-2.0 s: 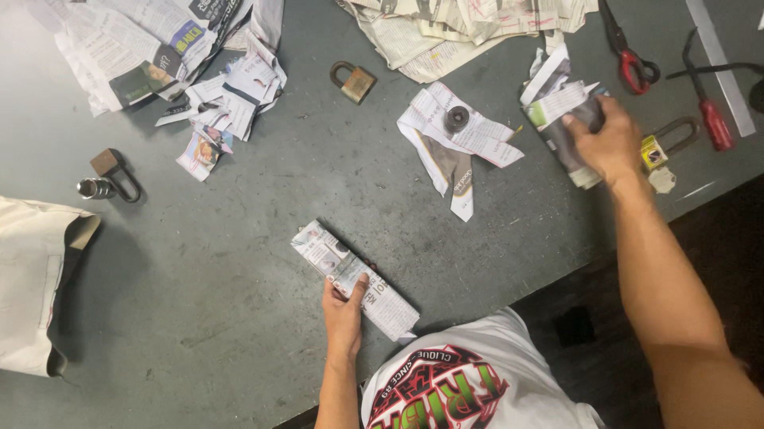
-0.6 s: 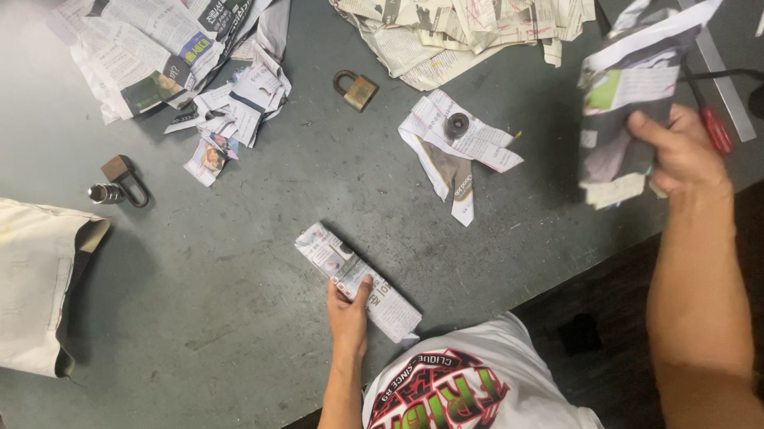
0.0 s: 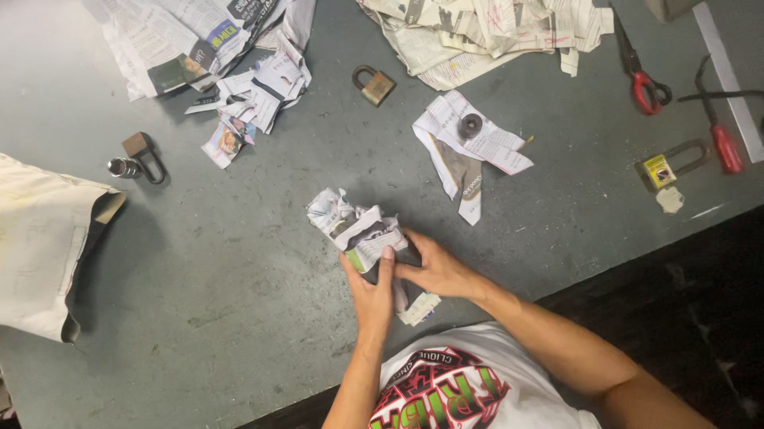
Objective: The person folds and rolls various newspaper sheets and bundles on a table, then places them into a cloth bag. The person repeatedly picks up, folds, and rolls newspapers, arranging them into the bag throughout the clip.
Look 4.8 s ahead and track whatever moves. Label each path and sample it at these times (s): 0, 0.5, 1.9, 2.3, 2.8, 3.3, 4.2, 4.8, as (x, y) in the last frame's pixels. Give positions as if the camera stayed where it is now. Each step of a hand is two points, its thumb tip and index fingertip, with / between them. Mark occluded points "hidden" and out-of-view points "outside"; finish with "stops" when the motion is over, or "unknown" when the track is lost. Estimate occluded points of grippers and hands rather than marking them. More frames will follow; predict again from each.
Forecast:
folded newspaper bundle: (340, 226) (312, 235) (346, 279) (193, 402) outside outside outside outside
stack of newspaper cuttings with green patch: (382, 253) (368, 271) (358, 302) (237, 410) outside outside outside outside
cream cloth bag: (45, 244) (45, 244) outside (42, 410) outside outside outside outside
left hand: (386, 254)/(354, 237) (361, 261)/(350, 249) (81, 291)/(78, 284) (118, 410)/(119, 404) outside outside/(120, 425) outside/(171, 389) outside
right hand: (391, 270)/(388, 228) (376, 284)/(376, 208) (349, 319)/(352, 301) (270, 419)/(237, 382) outside outside outside outside

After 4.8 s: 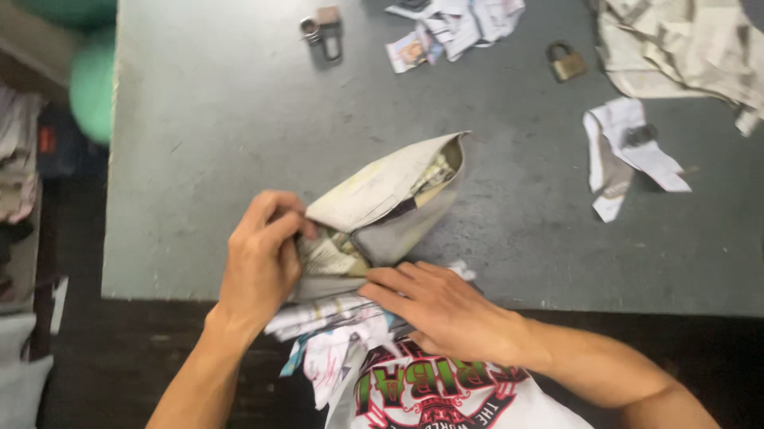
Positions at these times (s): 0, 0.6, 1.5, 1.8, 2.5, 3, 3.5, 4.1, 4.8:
folded newspaper bundle: (340, 312) (396, 295) (345, 226) (361, 235) (374, 233) (380, 212) hidden hidden hidden
stack of newspaper cuttings with green patch: (346, 346) (445, 337) (348, 255) (357, 259) (383, 239) (392, 216) (360, 265) (406, 226) (367, 287)
cream cloth bag: (380, 214) (375, 223) (381, 244) (395, 247) (381, 227) (386, 228) (395, 243) (395, 231) (382, 242)
left hand: (286, 234)/(303, 233) (294, 235)/(307, 202) (268, 259)/(308, 218) (278, 265)/(320, 219) (356, 237)/(346, 233) (339, 230)/(320, 218) (347, 242)/(336, 226) (359, 249)/(365, 234) (385, 291)/(375, 271)
right hand: (420, 337)/(366, 289) (459, 334)/(419, 276) (383, 221)/(350, 207) (388, 227)/(361, 214) (417, 264)/(396, 197) (423, 286)/(409, 253) (409, 261)/(379, 207) (416, 269)/(397, 259) (410, 262)/(407, 249)

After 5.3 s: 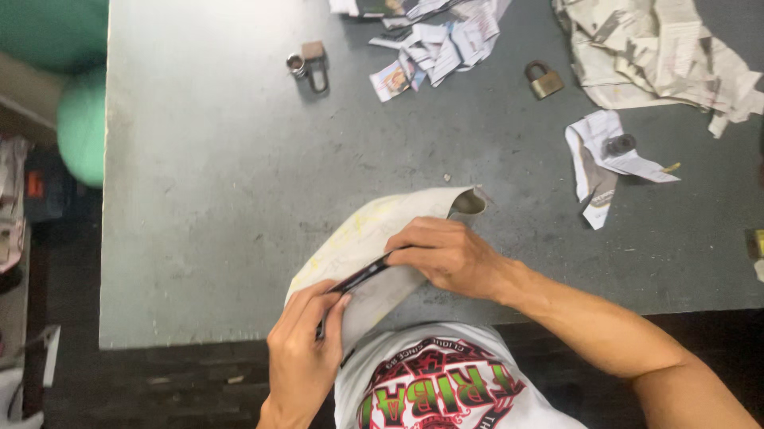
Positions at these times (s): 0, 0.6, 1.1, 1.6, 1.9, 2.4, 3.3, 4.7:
cream cloth bag: (370, 256) (208, 169) (202, 6) (225, 28) stops
pile of yellowed newspaper sheets: (651, 57) (651, 57) (651, 57) (651, 57) (651, 57) (651, 57) (651, 57) (626, 38)
white newspaper strips: (608, 164) (608, 164) (608, 164) (608, 164) (608, 164) (608, 164) (603, 162) (618, 179)
left hand: (342, 300)/(338, 298) (130, 125)/(107, 93) (226, 59)/(226, 55) (269, 113)/(257, 88) (376, 224)/(362, 205) (426, 231)/(409, 218) (430, 234)/(413, 221) (568, 79)/(534, 67)
right hand: (410, 264)/(395, 258) (367, 164)/(339, 147) (440, 290)/(435, 279) (530, 269)/(529, 258) (643, 191)/(649, 171) (606, 162)/(600, 142) (612, 175)/(619, 135) (660, 113)/(684, 31)

